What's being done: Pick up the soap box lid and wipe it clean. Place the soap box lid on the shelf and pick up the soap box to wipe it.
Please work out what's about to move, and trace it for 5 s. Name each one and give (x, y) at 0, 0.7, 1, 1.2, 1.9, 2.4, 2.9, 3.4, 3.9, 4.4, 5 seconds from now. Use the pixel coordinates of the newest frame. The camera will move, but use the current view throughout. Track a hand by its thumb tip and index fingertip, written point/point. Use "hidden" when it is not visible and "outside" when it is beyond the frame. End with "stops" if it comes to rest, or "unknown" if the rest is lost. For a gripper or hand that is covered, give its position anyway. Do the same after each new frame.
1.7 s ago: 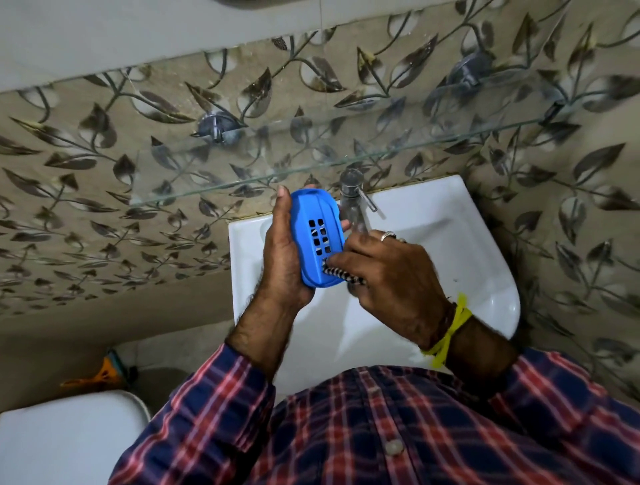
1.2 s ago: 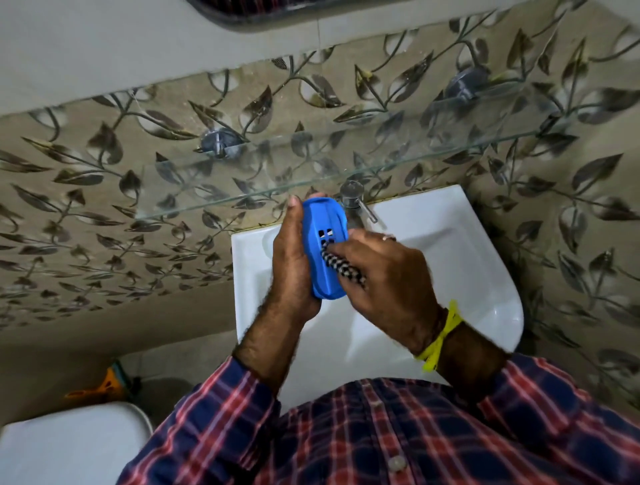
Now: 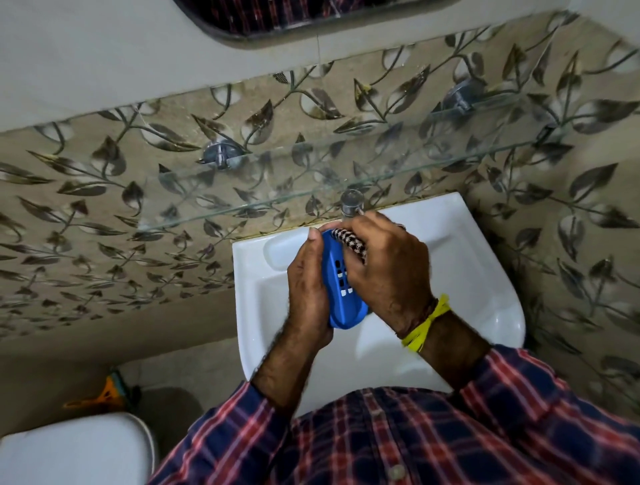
blue slotted soap box tray: (342, 279) (327, 269) (337, 277) (327, 264) (324, 270) (319, 268) (313, 295) (300, 282) (304, 154) (310, 161) (306, 164)
black and white checkered cloth: (350, 243) (351, 267) (357, 249) (352, 281) (354, 320) (367, 318) (372, 322) (379, 311) (396, 301) (380, 275) (381, 302)
left hand: (317, 231)/(345, 229) (300, 222)/(329, 219) (312, 228)/(340, 226) (303, 218)/(327, 215) (299, 223)/(323, 226) (294, 224)/(313, 221) (332, 270)/(298, 267) (277, 259)/(276, 257) (281, 152)/(260, 133) (287, 150)/(255, 146) (275, 250)/(261, 267)
right hand: (346, 242)/(337, 225) (348, 269)/(347, 261) (351, 249)/(352, 244) (351, 286)/(345, 276) (336, 314)/(327, 305) (340, 288)/(336, 281) (336, 305)/(336, 296) (358, 288)/(353, 275) (377, 273)/(375, 260) (364, 244)/(366, 231) (365, 272)/(364, 262)

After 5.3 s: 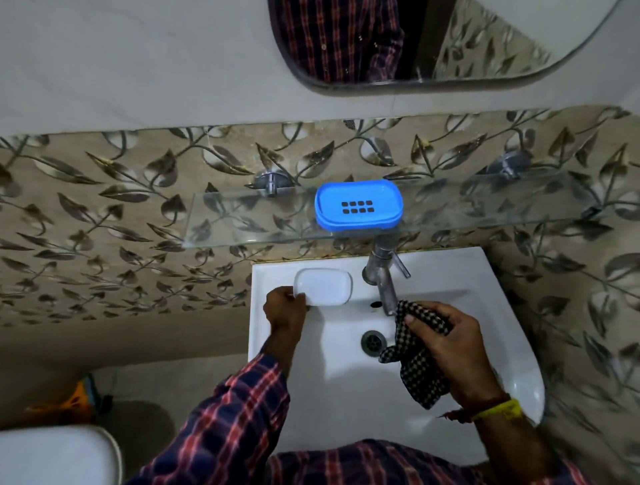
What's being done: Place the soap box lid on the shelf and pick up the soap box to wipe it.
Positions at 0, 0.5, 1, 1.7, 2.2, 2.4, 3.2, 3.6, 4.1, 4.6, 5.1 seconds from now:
white soap box lid: (323, 287) (358, 325) (391, 337) (369, 329) (374, 326) (375, 328) (380, 331) (378, 323) (396, 319) (399, 326) (382, 323)
black and white checkered cloth: (420, 352) (425, 354) (423, 347) (390, 345) (394, 341) (398, 342) (399, 378) (402, 363) (416, 363) (421, 360) (407, 372)
left hand: (304, 300)/(305, 302) (333, 320)/(334, 311) (376, 315)/(368, 304) (353, 290)/(367, 289) (362, 289)/(387, 283) (367, 288)/(389, 286) (371, 285)/(391, 288) (374, 280)/(397, 288) (376, 275)/(386, 259) (391, 288)/(404, 275) (367, 277)/(395, 293)
right hand: (406, 317)/(408, 308) (410, 322)/(414, 310) (405, 315)/(411, 307) (372, 304)/(373, 308) (377, 301)/(369, 291) (379, 303)/(369, 293) (373, 347)/(365, 345) (377, 344)/(380, 354) (389, 323)/(393, 333) (402, 324)/(382, 306) (376, 343)/(374, 342)

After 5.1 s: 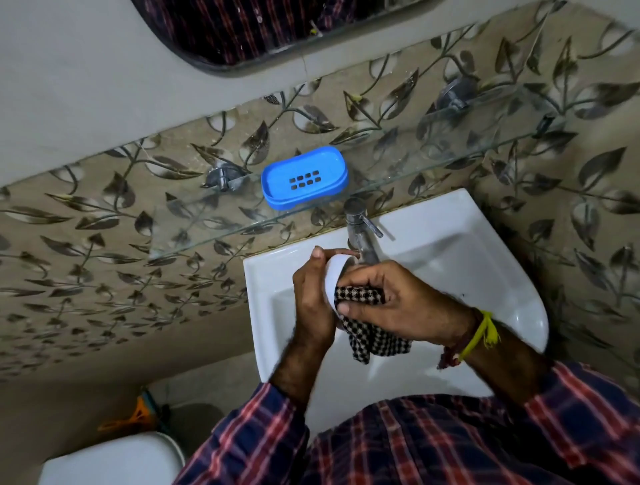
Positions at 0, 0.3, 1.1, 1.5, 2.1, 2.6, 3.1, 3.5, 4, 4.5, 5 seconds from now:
white soap box lid: (337, 285) (342, 290) (344, 278) (336, 281) (344, 288) (331, 283) (330, 273) (332, 271) (338, 275) (328, 282) (324, 283)
black and white checkered cloth: (370, 325) (367, 304) (360, 320) (353, 327) (353, 254) (342, 297) (348, 309) (344, 281) (365, 280) (341, 279) (353, 271)
left hand: (318, 245)/(354, 254) (317, 248)/(342, 233) (322, 227)/(351, 235) (319, 228)/(339, 243) (317, 243)/(356, 244) (303, 244)/(354, 252) (298, 233)/(333, 238) (305, 228)/(339, 231) (355, 258)/(346, 241) (330, 275)/(328, 257) (315, 270)/(317, 259)
right hand: (336, 305)/(335, 304) (334, 270)/(342, 279) (341, 305)/(336, 305) (365, 315)/(348, 332) (345, 255)/(346, 248) (338, 290)/(325, 292) (360, 297)/(346, 306) (341, 285)/(341, 282) (357, 267)/(346, 256) (357, 268)/(321, 249) (358, 267)/(333, 239)

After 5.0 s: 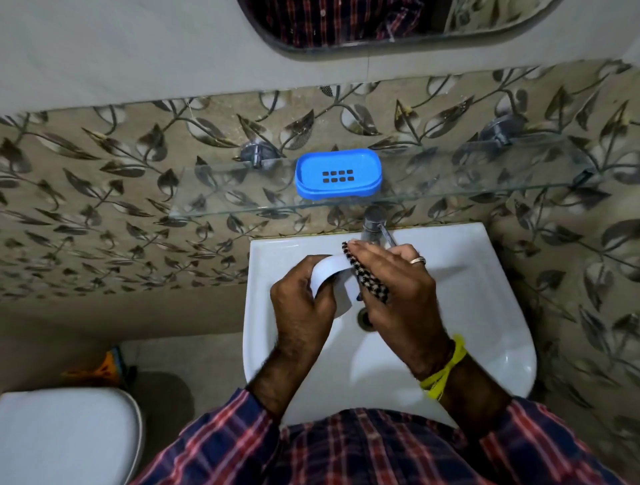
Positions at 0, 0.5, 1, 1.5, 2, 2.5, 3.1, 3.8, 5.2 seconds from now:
white soap box lid: (336, 281) (345, 271) (342, 279) (347, 275) (354, 274) (343, 269) (317, 245) (340, 292) (344, 285)
black and white checkered cloth: (368, 276) (363, 269) (373, 279) (373, 270) (374, 263) (380, 279) (351, 275) (358, 281) (368, 272)
left hand: (330, 266)/(334, 256) (341, 262)/(347, 257) (333, 275)/(342, 263) (345, 262)/(340, 261) (351, 266)/(340, 272) (325, 249)/(336, 234) (321, 211)/(317, 231) (309, 254)/(357, 241) (319, 244)/(361, 243)
right hand: (373, 273)/(356, 240) (379, 259)/(363, 233) (388, 262)/(370, 242) (399, 259)/(372, 233) (388, 258)/(371, 229) (365, 263)/(371, 243) (367, 265)/(354, 243) (364, 284)/(346, 258) (373, 277)/(357, 252)

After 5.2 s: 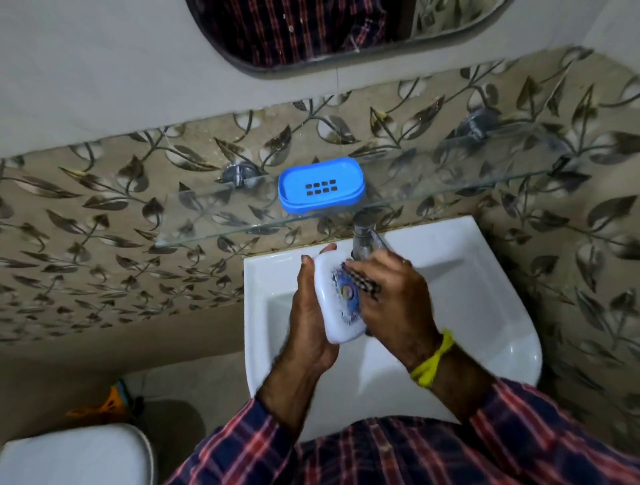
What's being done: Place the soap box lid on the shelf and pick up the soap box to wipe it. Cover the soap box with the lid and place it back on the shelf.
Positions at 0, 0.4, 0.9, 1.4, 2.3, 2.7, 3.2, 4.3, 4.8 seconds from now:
blue slotted soap box tray: (321, 185) (321, 185) (321, 185) (321, 185) (321, 185) (321, 185) (321, 188) (363, 257) (360, 283)
white soap box lid: (340, 297) (342, 308) (347, 321) (331, 332) (252, 324) (296, 315) (299, 319) (321, 269) (332, 280)
black and white checkered cloth: (362, 281) (358, 292) (371, 311) (402, 334) (274, 276) stops
left hand: (310, 259)/(353, 253) (321, 267)/(353, 262) (340, 278)/(348, 279) (325, 290)/(327, 296) (254, 307)/(236, 302) (271, 297)/(288, 294) (270, 295)/(323, 288) (324, 246)/(298, 212) (345, 259)/(316, 214)
right hand: (368, 287)/(348, 262) (361, 295)/(339, 268) (368, 310)/(350, 289) (401, 296)/(402, 305) (308, 264)/(317, 255) (320, 228)/(321, 216) (305, 180)/(312, 152) (355, 242)/(343, 218) (364, 262)/(326, 245)

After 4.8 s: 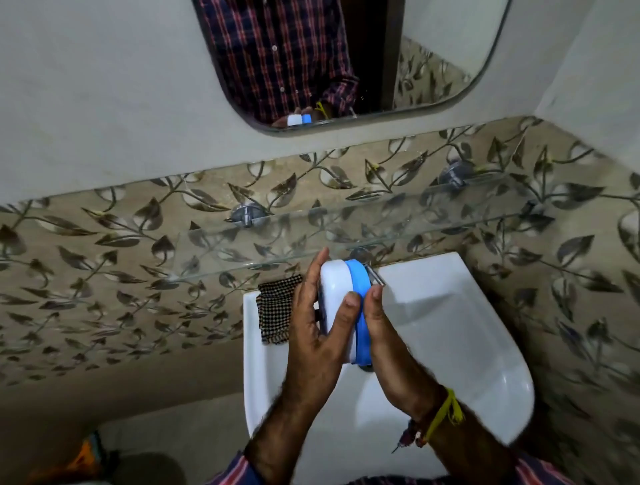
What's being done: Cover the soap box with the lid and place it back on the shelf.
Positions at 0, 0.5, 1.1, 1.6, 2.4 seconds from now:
blue slotted soap box tray: (361, 312) (354, 322) (342, 306) (339, 228) (344, 218)
white soap box lid: (338, 309) (331, 320) (326, 295) (329, 208) (339, 201)
left hand: (350, 290)/(321, 250) (338, 307)/(316, 264) (354, 336)/(318, 246) (328, 240)/(306, 200) (325, 234)/(316, 192)
right hand: (368, 292)/(330, 278) (348, 302)/(318, 286) (339, 289)/(341, 258) (357, 220)/(362, 186) (363, 221)/(375, 191)

